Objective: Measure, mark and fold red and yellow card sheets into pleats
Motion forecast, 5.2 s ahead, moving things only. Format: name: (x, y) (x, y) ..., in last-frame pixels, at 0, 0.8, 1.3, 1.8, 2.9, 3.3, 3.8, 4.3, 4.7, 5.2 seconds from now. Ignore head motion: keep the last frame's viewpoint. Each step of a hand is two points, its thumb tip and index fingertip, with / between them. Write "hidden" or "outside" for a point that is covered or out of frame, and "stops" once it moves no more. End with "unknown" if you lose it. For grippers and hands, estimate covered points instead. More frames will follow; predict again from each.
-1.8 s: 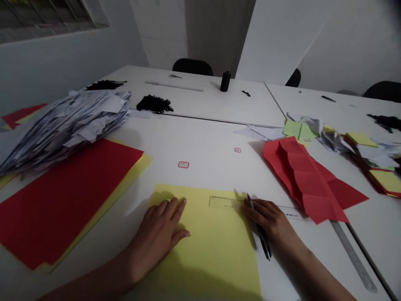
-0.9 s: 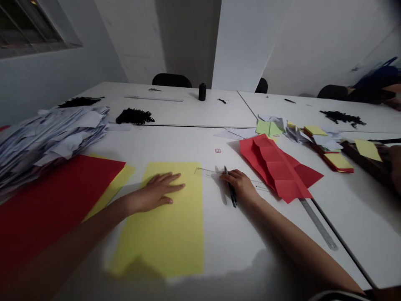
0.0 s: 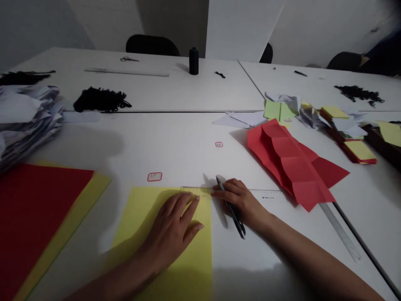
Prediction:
clear plastic ruler: (234, 195) (231, 193) (231, 194) (232, 193) (231, 194) (231, 194) (230, 194) (224, 197) stops
black pen: (231, 207) (235, 206) (236, 204) (236, 204) (236, 205) (236, 204) (237, 204) (208, 174) (199, 172) (199, 174)
right hand: (223, 201)/(212, 195) (224, 200)/(218, 191) (224, 199)/(219, 189) (224, 199)/(220, 189) (225, 200)/(220, 190) (224, 200)/(219, 190) (224, 199)/(220, 189) (188, 184)/(188, 183) (178, 183)/(188, 185) (180, 184)/(191, 186)

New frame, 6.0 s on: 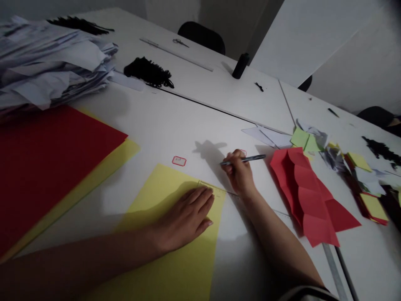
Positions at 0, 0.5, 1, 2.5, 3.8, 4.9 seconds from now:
yellow card sheet: (167, 229) (167, 229) (160, 235) (203, 230) stops
clear plastic ruler: (241, 202) (244, 202) (247, 202) (225, 187) stops
black pen: (243, 160) (289, 213) (250, 223) (222, 206) (232, 199) (237, 194)
left hand: (211, 218)/(214, 198) (213, 217)/(217, 198) (193, 225)/(202, 205) (197, 214)/(199, 186) stops
right hand: (229, 152)/(236, 165) (260, 193)/(253, 187) (241, 208)/(233, 199) (214, 193)/(206, 189) (221, 184)/(217, 178) (227, 180)/(222, 172)

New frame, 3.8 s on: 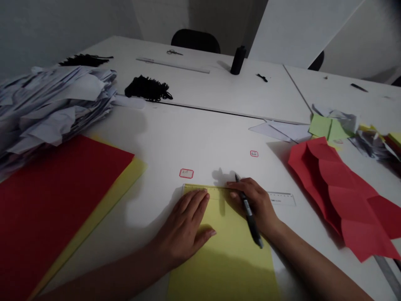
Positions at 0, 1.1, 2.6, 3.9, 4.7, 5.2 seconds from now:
yellow card sheet: (222, 247) (222, 247) (222, 247) (222, 247) (222, 247) (202, 203)
clear plastic ruler: (239, 195) (238, 195) (237, 193) (237, 194) (245, 197) (260, 187)
black pen: (249, 212) (253, 203) (243, 171) (242, 177) (255, 216) (250, 200)
left hand: (213, 230)/(211, 198) (213, 228)/(211, 197) (212, 227)/(210, 196) (213, 227)/(212, 196) (213, 224)/(217, 200) (198, 190)/(214, 188)
right hand: (234, 195)/(229, 188) (240, 188)/(234, 180) (218, 178)/(225, 178) (219, 182)/(226, 185) (239, 205)/(229, 197) (250, 192)/(244, 182)

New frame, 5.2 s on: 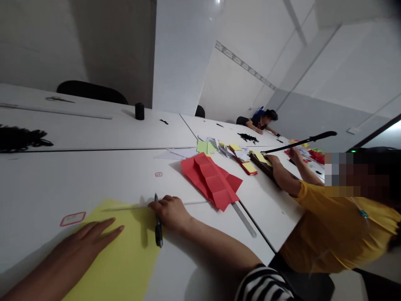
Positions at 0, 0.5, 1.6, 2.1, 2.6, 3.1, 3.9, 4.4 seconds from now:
yellow card sheet: (107, 255) outside outside stops
clear plastic ruler: (164, 206) (168, 226) (173, 232) (175, 233) stops
black pen: (158, 221) (168, 244) (172, 251) (175, 249) (176, 251) stops
left hand: (99, 242)/(122, 230) (121, 297)/(128, 285) (133, 280)/(141, 249) stops
right hand: (156, 214)/(151, 208) (168, 232)/(160, 229) (170, 244)/(157, 239) (170, 245)/(160, 240) (170, 246)/(161, 241) stops

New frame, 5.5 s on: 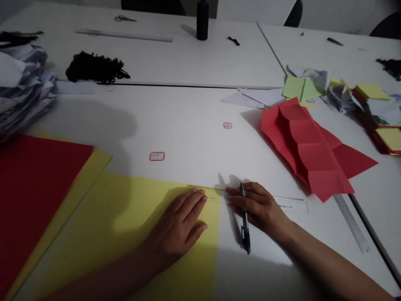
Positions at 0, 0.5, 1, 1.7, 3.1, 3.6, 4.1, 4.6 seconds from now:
clear plastic ruler: (246, 198) (246, 198) (247, 198) (246, 198) (247, 198) (246, 198) (247, 198) (240, 204)
black pen: (245, 217) (245, 217) (246, 216) (245, 216) (246, 215) (246, 216) (247, 218) (239, 180)
right hand: (236, 206)/(230, 201) (236, 206)/(230, 201) (237, 204)/(229, 200) (236, 205)/(231, 201) (236, 206)/(230, 200) (236, 205)/(230, 201) (236, 206)/(230, 200) (208, 189)/(208, 186)

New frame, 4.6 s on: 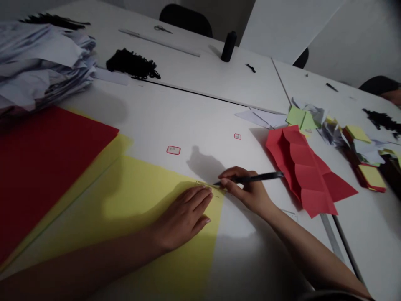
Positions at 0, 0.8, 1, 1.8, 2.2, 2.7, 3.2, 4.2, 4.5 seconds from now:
yellow card sheet: (139, 234) (139, 234) (139, 234) (139, 234) (139, 234) (190, 242) (190, 213) (184, 225) (184, 225)
clear plastic ruler: (243, 203) (243, 201) (243, 201) (241, 200) (252, 204) (262, 210) (247, 190) (237, 193) (233, 198)
black pen: (249, 178) (222, 170) (222, 169) (248, 153) (255, 224) (263, 232) (239, 205) (241, 207) (237, 217)
left hand: (209, 216)/(214, 196) (209, 217)/(213, 197) (210, 217)/(213, 197) (207, 217)/(214, 197) (210, 216)/(221, 198) (236, 234)/(256, 221) (204, 207)/(214, 194) (173, 173)/(177, 165) (215, 218)/(225, 201)
right hand: (222, 181)/(220, 181) (200, 175)/(211, 179) (200, 175)/(211, 179) (226, 151)/(223, 154) (245, 208)/(233, 202) (253, 216)/(240, 207) (229, 198)/(219, 192) (230, 199)/(220, 195) (227, 203)/(216, 198)

